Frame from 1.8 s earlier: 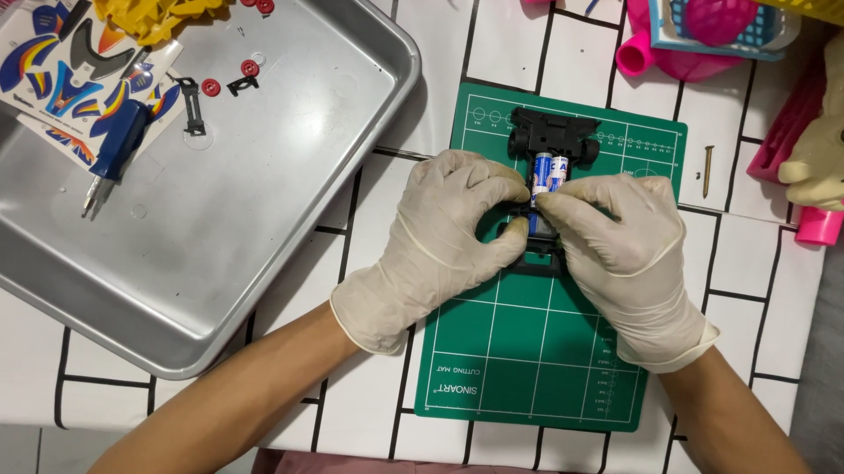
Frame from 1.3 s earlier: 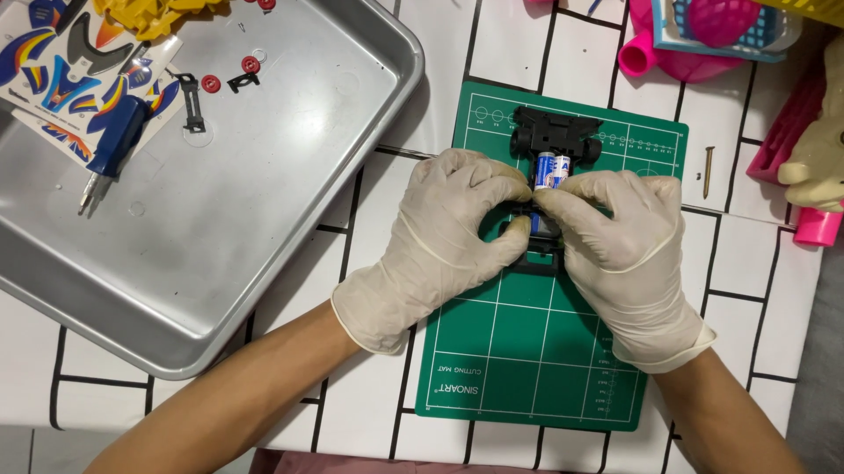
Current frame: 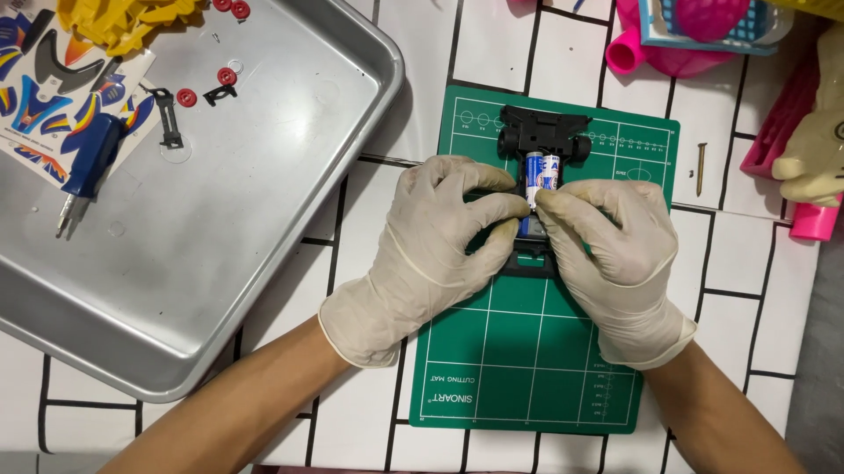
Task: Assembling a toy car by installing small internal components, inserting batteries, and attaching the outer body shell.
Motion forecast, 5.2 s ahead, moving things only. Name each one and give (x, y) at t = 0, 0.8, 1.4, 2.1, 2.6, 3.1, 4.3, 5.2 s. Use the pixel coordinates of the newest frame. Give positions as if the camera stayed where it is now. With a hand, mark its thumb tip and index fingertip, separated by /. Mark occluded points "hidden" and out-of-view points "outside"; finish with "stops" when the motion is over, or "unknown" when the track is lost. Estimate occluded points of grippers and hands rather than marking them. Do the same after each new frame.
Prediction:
left hand: (514, 221)/(527, 202) (516, 224)/(530, 206) (519, 222)/(527, 207) (521, 222)/(526, 201) (524, 222)/(528, 209) (523, 230)/(534, 202) (526, 243)/(516, 206) (527, 216)/(513, 191)
right hand: (536, 195)/(541, 194) (544, 200)/(549, 193) (542, 199)/(548, 189) (540, 200)/(548, 190) (542, 198)/(550, 183) (548, 200)/(553, 183) (539, 205)/(545, 192) (563, 194)/(561, 186)

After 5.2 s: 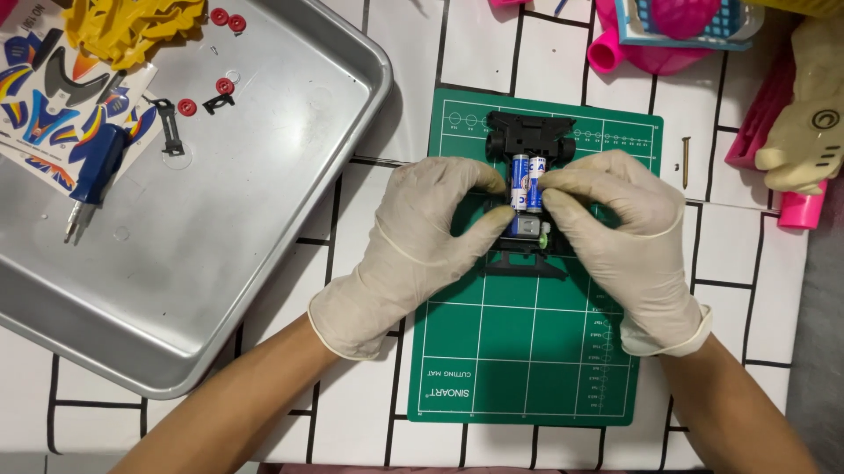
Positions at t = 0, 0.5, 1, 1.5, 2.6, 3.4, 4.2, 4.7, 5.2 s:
black toy car chassis: (526, 194) (526, 194) (526, 194) (524, 197) (534, 203) (528, 214) stops
blue and white AA battery: (520, 182) (521, 181) (521, 181) (519, 187) (527, 204) (521, 217) stops
blue and white AA battery: (535, 183) (535, 183) (535, 183) (533, 187) (542, 204) (535, 216) stops
left hand: (512, 211)/(498, 188) (526, 194)/(493, 134) (515, 184)/(470, 119) (518, 193)/(494, 172) (552, 227)/(541, 177) (549, 238)/(540, 209) (548, 241)/(544, 210) stops
right hand: (547, 189)/(544, 182) (538, 190)/(545, 172) (572, 166)/(590, 124) (566, 171)/(572, 144) (563, 203)/(608, 143) (570, 199)/(588, 129) (569, 199)/(585, 132) stops

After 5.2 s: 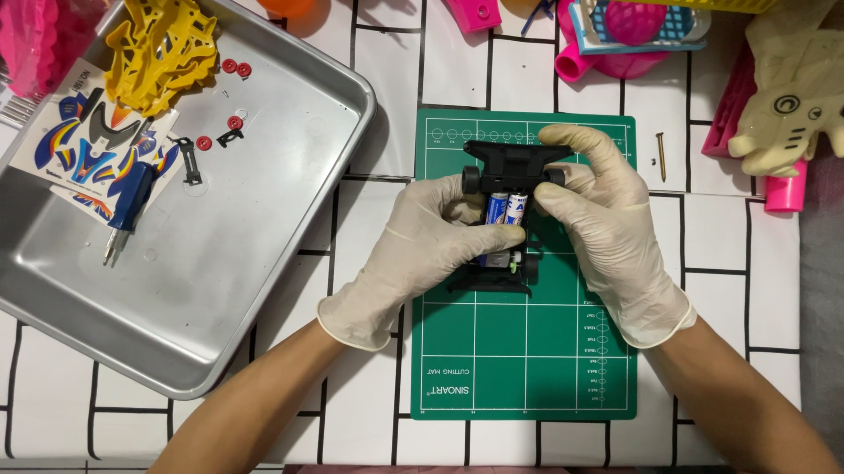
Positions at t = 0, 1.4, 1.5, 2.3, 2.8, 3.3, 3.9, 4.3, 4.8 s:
left hand: (523, 237)/(518, 202) (523, 235)/(518, 206) (523, 235)/(515, 208) (521, 236)/(516, 207) (521, 234)/(509, 216) (523, 240)/(502, 222) (522, 239)/(514, 213) stops
right hand: (537, 191)/(544, 135) (538, 191)/(543, 139) (538, 191)/(544, 139) (540, 192)/(542, 139) (542, 191)/(539, 139) (554, 189)/(536, 137) stops

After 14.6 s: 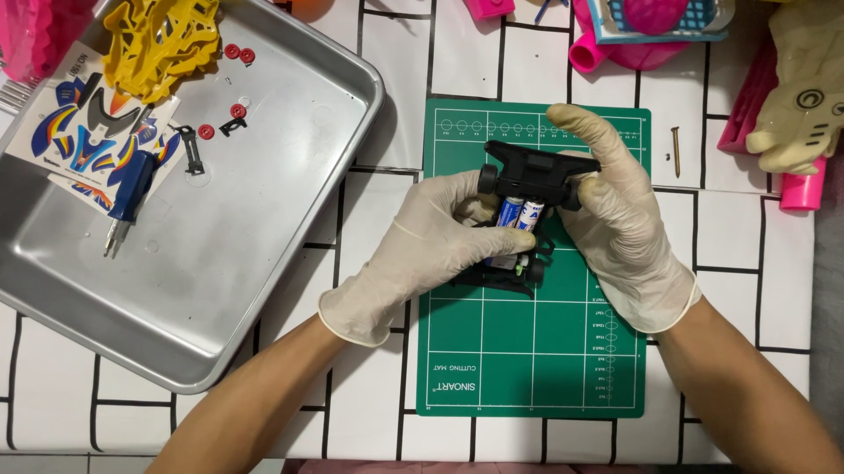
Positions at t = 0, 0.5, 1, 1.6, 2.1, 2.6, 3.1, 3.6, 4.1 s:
black toy car chassis: (520, 217) (519, 217) (517, 216) (520, 216) (510, 208) (507, 203) (501, 223) (504, 226) (513, 232)
blue and white AA battery: (509, 216) (508, 217) (506, 216) (510, 215) (500, 204) (498, 199) (495, 217) (500, 218) (507, 223)
blue and white AA battery: (527, 219) (527, 218) (525, 218) (528, 220) (520, 207) (516, 201) (512, 218) (515, 220) (526, 225)
left hand: (534, 241)/(529, 208) (533, 241)/(528, 210) (532, 242)/(526, 209) (533, 241)/(532, 202) (527, 233)/(523, 191) (497, 201)/(513, 172) (513, 204)/(515, 194) (517, 209)/(518, 197) (522, 224)/(513, 206)
right hand: (587, 185)/(554, 112) (584, 188)/(551, 112) (586, 188)/(553, 109) (584, 186)/(555, 99) (578, 181)/(566, 99) (573, 205)/(638, 160) (515, 224)/(545, 192) (514, 223)/(539, 177) (523, 214)/(540, 181)

